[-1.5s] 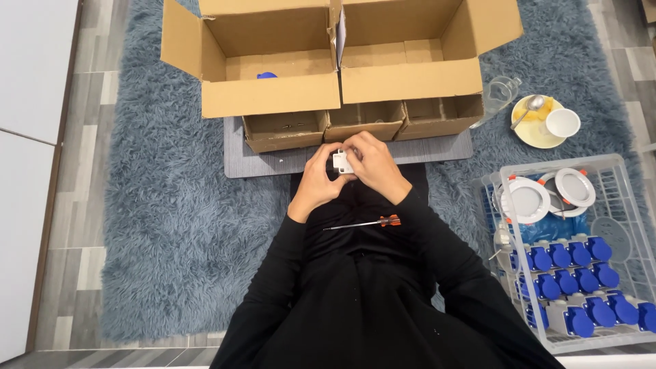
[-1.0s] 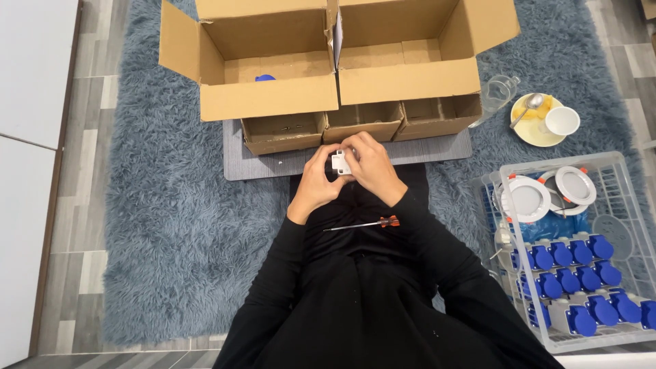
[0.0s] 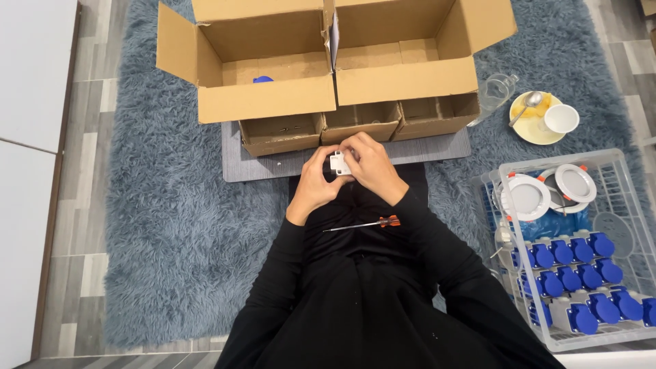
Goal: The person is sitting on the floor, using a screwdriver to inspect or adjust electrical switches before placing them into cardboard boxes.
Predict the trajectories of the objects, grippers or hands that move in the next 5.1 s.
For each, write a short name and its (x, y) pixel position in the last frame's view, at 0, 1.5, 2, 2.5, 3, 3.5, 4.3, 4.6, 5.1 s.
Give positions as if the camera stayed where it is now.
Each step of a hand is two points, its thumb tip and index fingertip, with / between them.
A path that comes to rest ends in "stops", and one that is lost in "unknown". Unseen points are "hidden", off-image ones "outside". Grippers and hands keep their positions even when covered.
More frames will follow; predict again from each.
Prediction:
white plastic socket housing: (340, 164) (335, 176) (351, 184) (352, 179) (353, 177) (351, 181) (354, 173) (368, 101) (356, 48)
left hand: (355, 180)/(342, 149) (335, 176)/(336, 154) (354, 195)/(349, 161) (354, 194)/(347, 159) (356, 201)/(345, 156) (344, 184)/(343, 156) (354, 196)/(342, 151) (354, 187)/(344, 154) (354, 183)/(354, 165)
right hand: (348, 152)/(342, 151) (371, 162)/(371, 156) (360, 193)/(356, 165) (362, 189)/(359, 161) (361, 189)/(360, 154) (356, 195)/(354, 161) (362, 178)/(359, 148) (376, 119)/(377, 83) (363, 59)/(355, 32)

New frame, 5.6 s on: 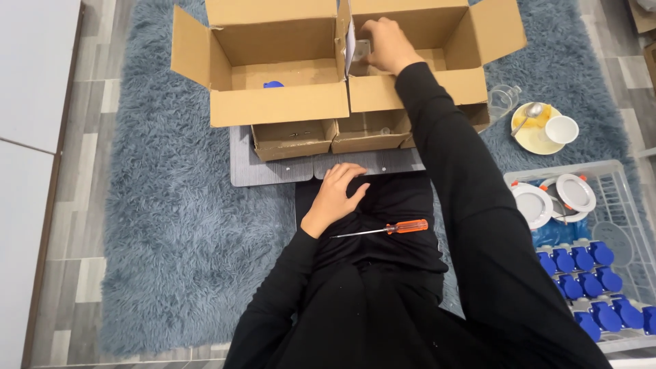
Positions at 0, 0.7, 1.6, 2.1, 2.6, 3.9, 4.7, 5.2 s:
white socket with blue cap: (586, 327) hidden (571, 313) (462, 207) (371, 183) (362, 173) stops
left hand: (364, 187)/(365, 173) (361, 184)/(360, 172) (363, 183)/(363, 172) (379, 196)/(375, 172) (366, 198)/(360, 176) (359, 169)/(351, 163) (365, 168)/(347, 162) (358, 167)/(347, 164)
right hand: (365, 61)/(363, 33) (582, 254)/(603, 251) (566, 306)/(592, 319) (455, 210)/(457, 193) (382, 193)/(387, 174) (348, 184)/(357, 152) stops

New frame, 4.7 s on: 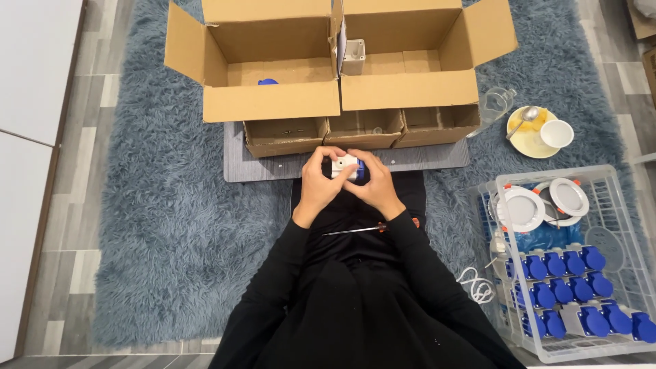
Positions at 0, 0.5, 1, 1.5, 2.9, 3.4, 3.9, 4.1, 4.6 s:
orange-handled screwdriver: (373, 229) (373, 229) (373, 229) (373, 229) (376, 228) (419, 207) (422, 186) stops
left hand: (356, 167)/(339, 160) (349, 166)/(338, 163) (343, 168)/(344, 160) (356, 163)/(347, 154) (360, 178)/(357, 163) stops
right hand: (338, 180)/(349, 153) (337, 181)/(349, 153) (338, 181)/(349, 154) (337, 181)/(349, 154) (396, 234)/(396, 221) (454, 206)/(450, 198) (463, 190)/(458, 182) (464, 189)/(458, 181) (455, 185)/(452, 181)

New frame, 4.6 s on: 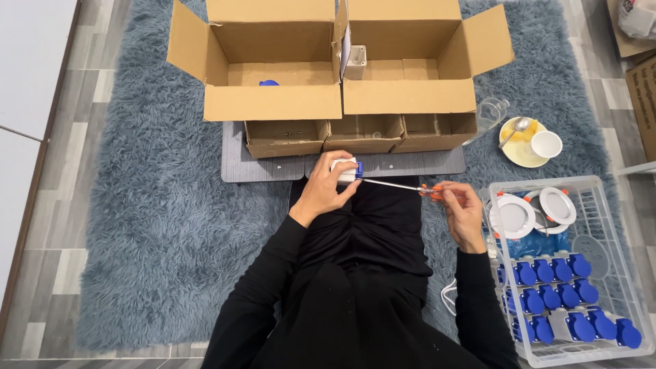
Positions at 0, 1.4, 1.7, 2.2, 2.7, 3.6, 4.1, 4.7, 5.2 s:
right hand: (449, 190)/(446, 186) (440, 186)/(439, 177) (439, 188)/(433, 180) (441, 184)/(432, 180) (444, 182)/(435, 179) (439, 188)/(438, 178) stops

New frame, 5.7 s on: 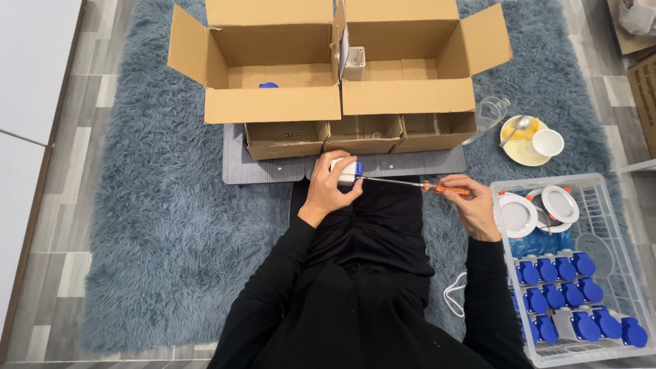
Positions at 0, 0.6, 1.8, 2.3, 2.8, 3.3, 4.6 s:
left hand: (361, 179)/(356, 156) (359, 178)/(357, 156) (320, 139)/(316, 140) (324, 146)/(331, 143) (356, 183)/(357, 152) (350, 187)/(360, 172) (360, 181)/(356, 175)
right hand: (443, 190)/(446, 182) (444, 192)/(449, 185) (455, 194)/(460, 186) (452, 192)/(456, 184) (467, 183)/(464, 176) (472, 185)/(465, 180) (459, 183)/(450, 181)

